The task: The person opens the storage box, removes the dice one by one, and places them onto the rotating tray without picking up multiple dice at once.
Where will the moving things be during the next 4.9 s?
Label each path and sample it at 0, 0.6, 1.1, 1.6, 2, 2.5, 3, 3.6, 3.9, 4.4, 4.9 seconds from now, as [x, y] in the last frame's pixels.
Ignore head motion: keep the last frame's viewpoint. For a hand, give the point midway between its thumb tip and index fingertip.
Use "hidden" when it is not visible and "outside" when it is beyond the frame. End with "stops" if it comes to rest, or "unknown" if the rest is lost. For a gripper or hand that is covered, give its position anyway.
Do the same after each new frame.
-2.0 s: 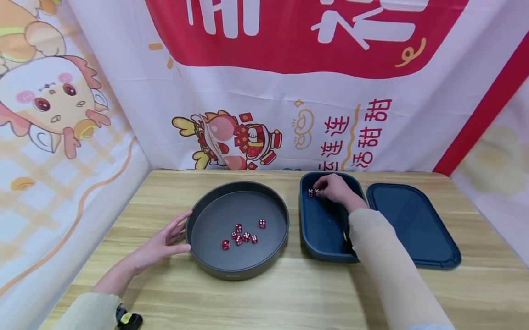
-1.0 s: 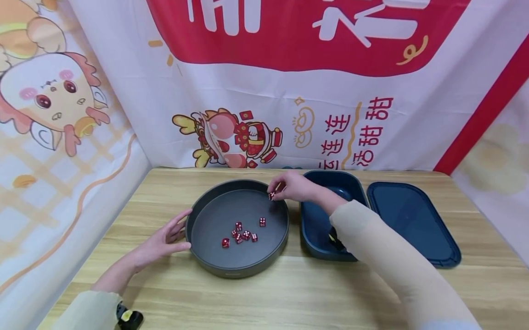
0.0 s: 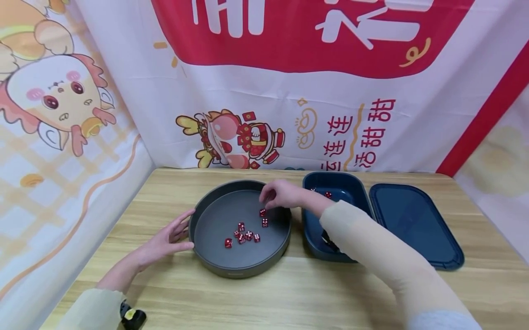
red die with white pips: [329, 195] [329, 195] [329, 195] [329, 195] [329, 195] [326, 194] [325, 194] [322, 180] [304, 181] [263, 192] [234, 208]
right hand: [259, 204] [289, 190] [318, 183] [323, 184] [321, 191] [321, 193] [320, 194] [316, 180] [299, 181] [258, 192] [229, 208]

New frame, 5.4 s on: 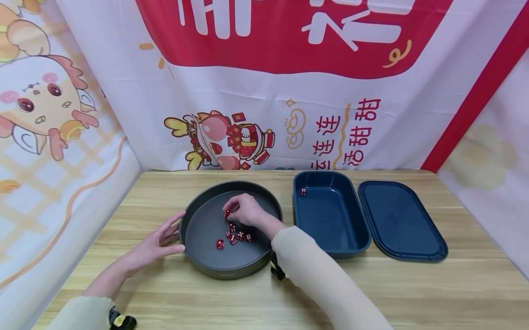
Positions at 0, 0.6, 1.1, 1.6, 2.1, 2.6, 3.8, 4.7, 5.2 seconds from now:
red die with white pips: [303, 192] [303, 192] [303, 192] [303, 192] [303, 192] [303, 192] [304, 193] [298, 184] [275, 192]
right hand: [222, 213] [222, 214] [232, 206] [266, 193] [298, 184] [306, 178] [300, 192] [292, 184] [269, 193]

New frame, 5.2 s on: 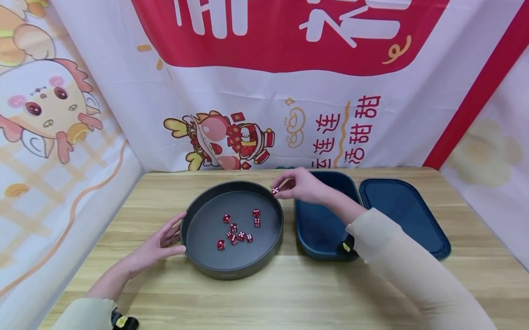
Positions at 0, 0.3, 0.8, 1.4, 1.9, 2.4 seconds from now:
red die with white pips: [275, 192] [251, 210] [224, 228] stops
right hand: [269, 193] [245, 211] [218, 228] [215, 228] [222, 226] [256, 218]

